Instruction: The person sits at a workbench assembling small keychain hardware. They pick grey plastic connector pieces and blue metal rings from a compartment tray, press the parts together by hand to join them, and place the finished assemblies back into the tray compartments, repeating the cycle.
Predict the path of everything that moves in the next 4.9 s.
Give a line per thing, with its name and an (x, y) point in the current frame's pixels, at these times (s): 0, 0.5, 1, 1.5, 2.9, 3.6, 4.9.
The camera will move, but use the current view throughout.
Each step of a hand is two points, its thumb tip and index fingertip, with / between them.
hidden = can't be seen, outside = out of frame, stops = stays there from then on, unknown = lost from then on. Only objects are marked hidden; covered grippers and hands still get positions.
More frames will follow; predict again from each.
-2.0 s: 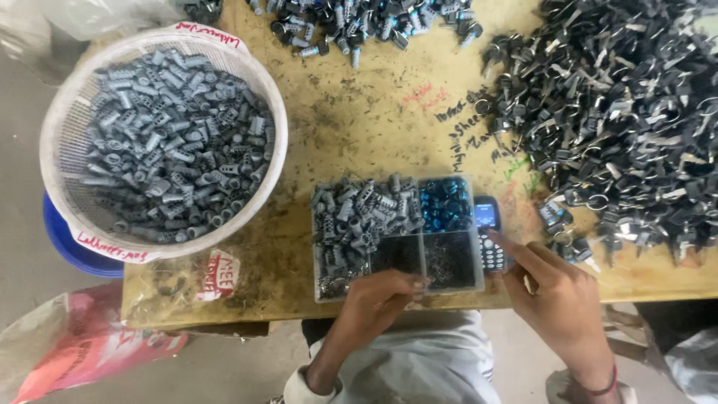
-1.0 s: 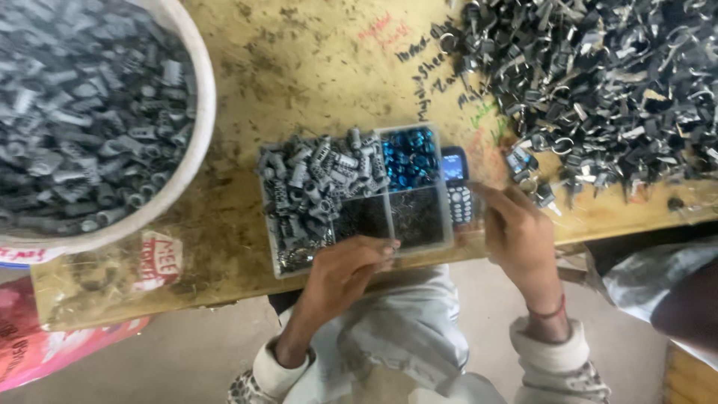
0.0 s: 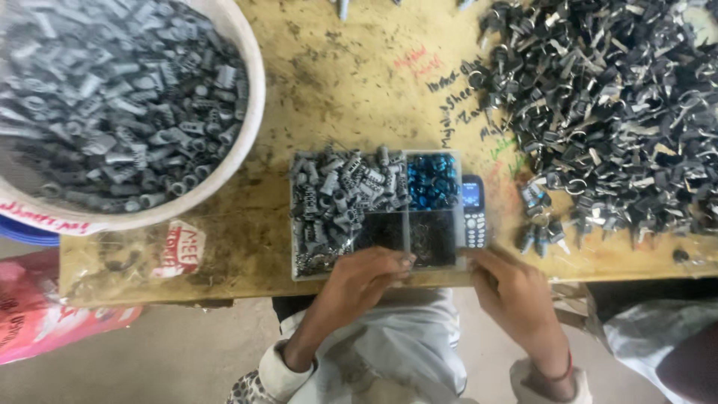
bunch of black keys with lock cylinders: (538, 220) (538, 220) (538, 220) (538, 220) hidden (586, 252) (547, 225)
grey lock cylinder: (405, 263) (412, 288) (407, 298) (407, 297) (434, 311) hidden hidden
blue metal cap: hidden (431, 289) (417, 296) hidden (425, 314) hidden hidden
left hand: (400, 278)/(402, 268) (388, 306)/(407, 292) (388, 324)/(397, 309) (397, 323)/(408, 297) (420, 321)/(422, 297) (374, 283)/(378, 277) (341, 277)/(334, 261)
right hand: (477, 267)/(464, 250) (434, 300)/(427, 280) (429, 307)/(420, 284) (413, 311)/(413, 284) (461, 319)/(446, 285) (591, 260)/(594, 239) (391, 259)/(393, 251)

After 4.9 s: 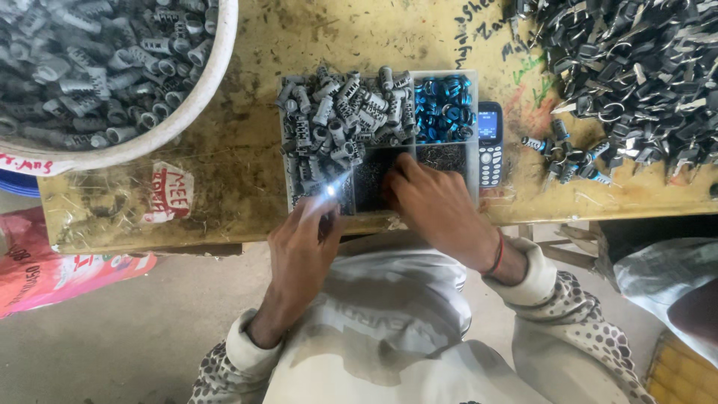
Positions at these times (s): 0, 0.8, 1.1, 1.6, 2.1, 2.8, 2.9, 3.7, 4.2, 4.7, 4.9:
left hand: (341, 214)/(332, 197) (359, 219)/(363, 212) (376, 220)/(376, 213) (376, 224)/(376, 216) (368, 225)/(375, 215) (372, 226)/(377, 219) stops
right hand: (393, 195)/(395, 187) (520, 182)/(504, 167) (510, 187)/(488, 164) (493, 196)/(482, 180) (416, 215)/(415, 202) (514, 185)/(494, 164) (506, 184)/(486, 161) (421, 221)/(414, 209) (423, 209)/(414, 195) (513, 187)/(497, 170) (516, 185)/(501, 168)

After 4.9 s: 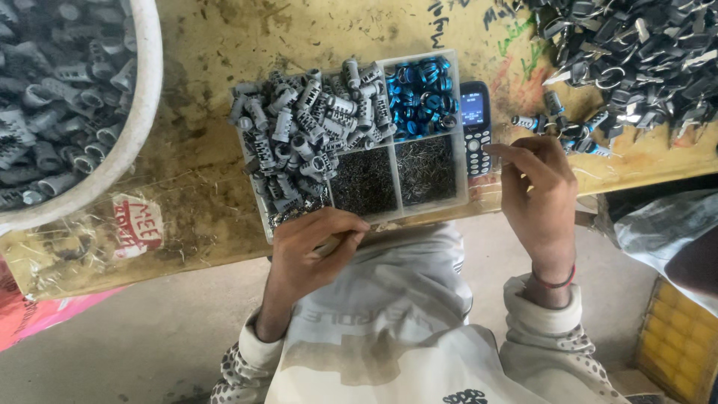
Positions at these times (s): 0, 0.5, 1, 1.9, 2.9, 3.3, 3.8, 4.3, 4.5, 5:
small silver metal plate: hidden hidden hidden hidden hidden (370, 225) (371, 226) (373, 222) (372, 224) (379, 199)
left hand: (356, 230)/(361, 224) (352, 232)/(358, 224) (347, 232)/(351, 225) (344, 229)/(351, 222) (355, 230)/(356, 215) (354, 227)/(358, 219) (357, 226)/(361, 219) (359, 225)/(363, 218) (359, 224)/(363, 216) (371, 207)/(370, 192)
right hand: (511, 164)/(493, 149) (502, 164)/(483, 149) (507, 164)/(488, 145) (479, 170)/(459, 144) (393, 206)/(400, 198) (388, 201)/(394, 192) (427, 181)/(430, 178) (391, 194)/(378, 168) (390, 193)/(385, 179) (392, 192)/(385, 197)

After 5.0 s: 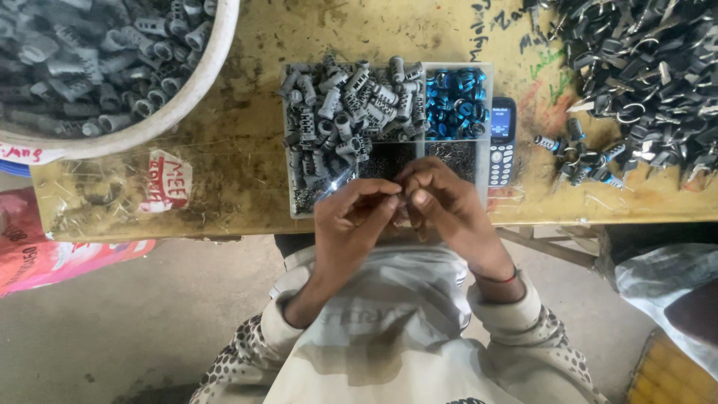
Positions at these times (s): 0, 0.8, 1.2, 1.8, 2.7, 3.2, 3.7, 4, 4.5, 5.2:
small silver metal plate: (401, 196) (400, 193) (390, 189) (390, 189) (389, 210) (397, 214) (390, 211) (399, 217) (400, 222) (398, 226)
left hand: (392, 202)/(394, 189) (393, 199)/(396, 185) (380, 193)/(385, 180) (380, 194)/(385, 184) (377, 216)/(380, 197) (390, 219)/(395, 207) (384, 209)/(387, 201) (388, 215)/(392, 208) (390, 225)/(397, 219) (388, 228)/(393, 219)
right hand: (415, 190)/(407, 195) (409, 185)/(402, 188) (396, 195)/(396, 181) (396, 192)/(395, 184) (399, 218)/(398, 206) (427, 216)/(426, 199) (454, 191)/(459, 177) (435, 214)/(434, 206) (410, 228)/(414, 222) (409, 229)/(414, 221)

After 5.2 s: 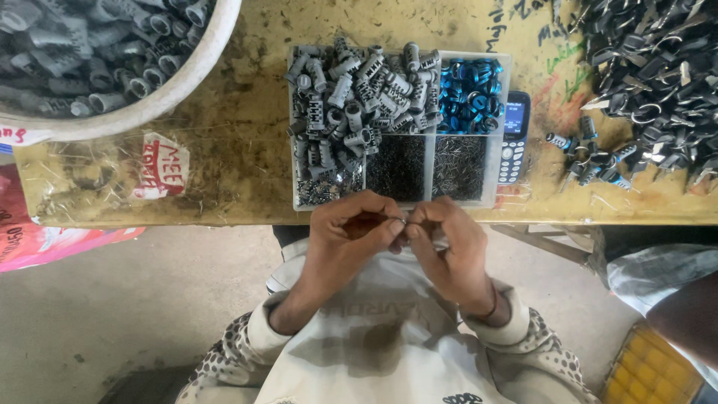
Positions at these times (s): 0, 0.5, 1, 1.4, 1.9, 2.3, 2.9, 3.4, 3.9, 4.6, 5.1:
small silver metal plate: (404, 221) (398, 184) (400, 206) (389, 199) (381, 191) (404, 212) (409, 216) (414, 218) (422, 226) (413, 224) hidden
grey lock cylinder: hidden hidden hidden hidden hidden hidden hidden hidden (430, 219) (422, 221) (416, 224)
left hand: (393, 223)/(398, 214) (389, 187)/(393, 177) (389, 206)/(391, 195) (386, 201)/(388, 186) (375, 194)/(379, 185) (394, 216)/(397, 207) (391, 228)/(392, 223) (405, 222)/(405, 220) (415, 231)/(412, 228) (409, 229)/(402, 227) (405, 229)/(399, 228)
right hand: (413, 224)/(419, 216) (409, 190)/(413, 172) (411, 210)/(419, 199) (414, 229)/(416, 213) (419, 231)/(418, 220) (413, 228)/(414, 216) (413, 227)/(409, 222) (446, 130)/(458, 115) (434, 226)/(426, 202) (431, 223)/(426, 205) (434, 224)/(419, 211)

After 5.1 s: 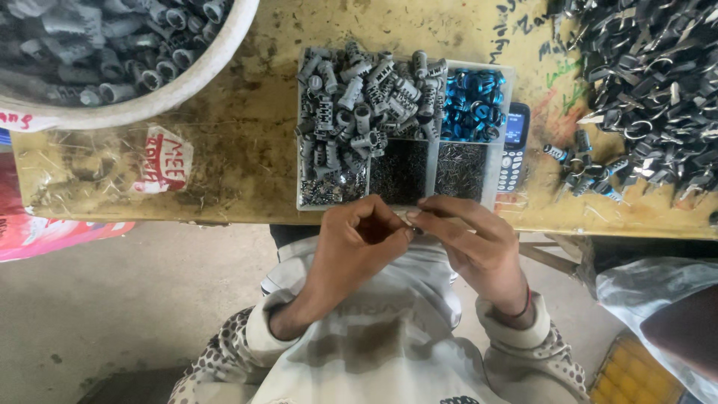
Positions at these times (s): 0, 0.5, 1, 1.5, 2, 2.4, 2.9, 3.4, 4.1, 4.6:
bunch of black keys with lock cylinders: (586, 168) (586, 168) (586, 168) (586, 168) (586, 168) (586, 168) (586, 168) (591, 160) (606, 181) hidden
grey lock cylinder: (416, 229) (430, 227) (413, 212) (420, 215) (422, 226) (426, 221) (424, 225) (421, 240) (427, 250) hidden
blue metal cap: hidden hidden hidden (502, 100) (435, 229) (442, 220) (436, 232) (429, 244) (437, 251) hidden
left hand: (405, 234)/(399, 232) (425, 244)/(420, 224) (413, 221)/(415, 208) (411, 219)/(418, 212) (411, 233)/(422, 228) (408, 241)/(419, 230) (416, 252)/(430, 225) (422, 248)/(434, 231) (428, 256)/(438, 243) (423, 252)/(436, 233)
right hand: (433, 230)/(419, 216) (426, 229)/(429, 205) (470, 82)/(475, 74) (483, 79)/(487, 73) (439, 240)/(441, 215) (461, 234)/(450, 214) (429, 248)/(431, 225) (575, 197)/(570, 177) (609, 189)/(618, 179) (453, 248)/(462, 227)

